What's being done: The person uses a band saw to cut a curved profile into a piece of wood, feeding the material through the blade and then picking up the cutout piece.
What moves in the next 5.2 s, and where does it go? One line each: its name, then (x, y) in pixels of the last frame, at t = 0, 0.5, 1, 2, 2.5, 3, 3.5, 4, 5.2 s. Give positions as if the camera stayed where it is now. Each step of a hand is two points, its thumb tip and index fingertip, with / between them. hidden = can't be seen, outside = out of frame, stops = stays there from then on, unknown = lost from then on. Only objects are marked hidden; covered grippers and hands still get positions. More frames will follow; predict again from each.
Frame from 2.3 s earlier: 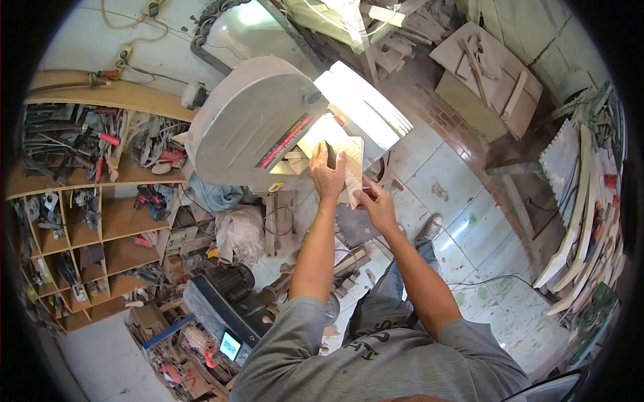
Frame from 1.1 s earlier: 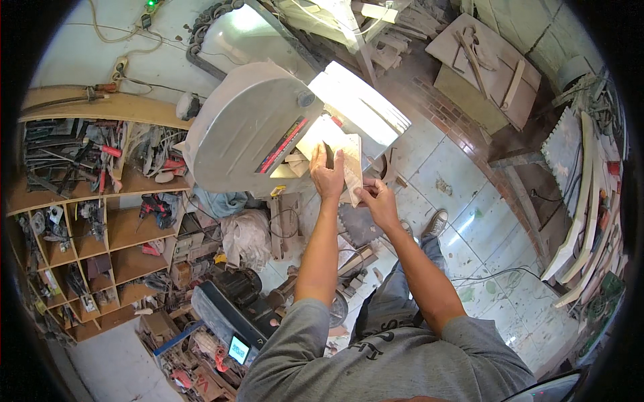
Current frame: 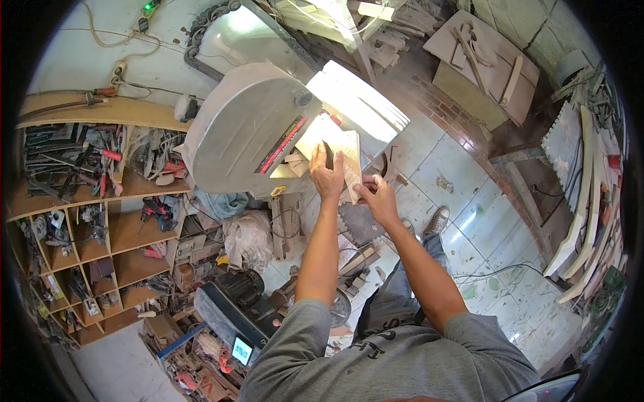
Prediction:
right hand: (355, 185)/(359, 181) (355, 184)/(360, 182) (355, 183)/(359, 182) (353, 181)/(357, 179) (352, 180)/(356, 178) (351, 179)/(355, 177) (348, 179)/(354, 177) (345, 179)/(352, 176) (343, 177)/(348, 173)

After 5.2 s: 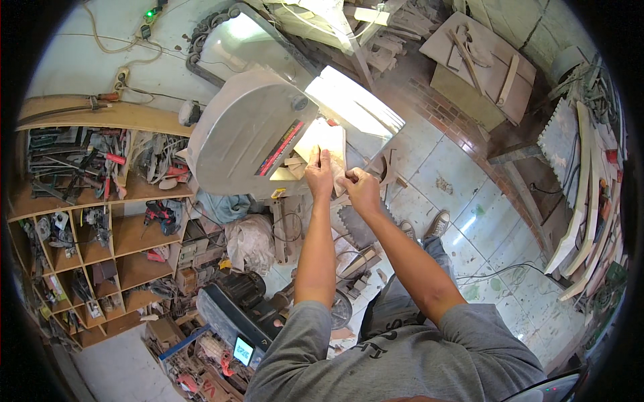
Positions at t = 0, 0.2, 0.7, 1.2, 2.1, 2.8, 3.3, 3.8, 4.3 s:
long curved wooden piece: (323, 136) (323, 135) (324, 135) (319, 135) (319, 134) (319, 134) (312, 142) (302, 124) (301, 125)
left hand: (324, 149)/(316, 145) (325, 149)/(318, 145) (325, 149)/(319, 147) (321, 149)/(317, 146) (321, 148)/(322, 149) (321, 149)/(321, 150) (322, 158)/(323, 163) (322, 163)/(324, 166) (323, 165)/(324, 168)
right hand: (342, 179)/(348, 175) (341, 179)/(347, 176) (340, 178)/(346, 177) (337, 179)/(344, 178) (337, 178)/(343, 177) (336, 180)/(345, 178) (346, 178)/(350, 181) (320, 91)/(323, 94) (314, 100)/(318, 102)

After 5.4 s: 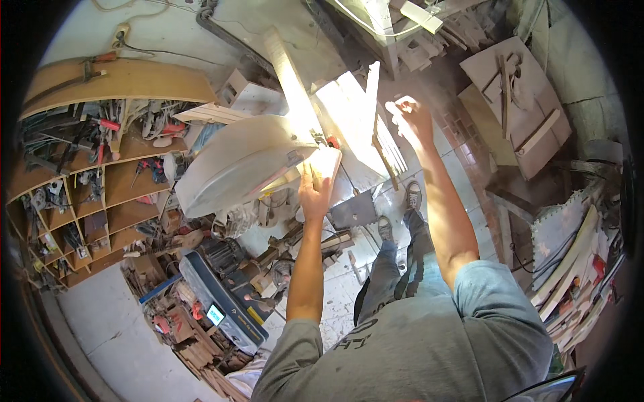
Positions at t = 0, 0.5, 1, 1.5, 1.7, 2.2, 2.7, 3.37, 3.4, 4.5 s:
long curved wooden piece: (305, 125) (317, 151) (325, 194) (348, 219) (368, 228) (396, 277) (425, 316) (444, 349) (447, 348) (471, 375)
small wood scrap: (393, 109) (464, 170) (435, 245) (390, 250) (413, 261) (440, 308) (447, 363) (429, 382) (432, 382) (447, 394)
left hand: (328, 175)/(309, 163) (341, 190)/(314, 173) (359, 247)/(337, 228) (383, 271)/(372, 250) (364, 262)/(357, 247) (297, 201)/(292, 189) (278, 163)/(279, 158) (302, 153)/(292, 146) (302, 153)/(293, 147) (475, 334)/(502, 343)
right hand: (390, 105)/(394, 110) (457, 171)/(458, 176) (427, 244)/(429, 239) (373, 257)/(381, 245) (392, 267)/(401, 257) (422, 315)/(432, 303) (428, 364)/(440, 358) (420, 377)/(427, 373) (421, 377)/(428, 373) (443, 391)/(448, 388)

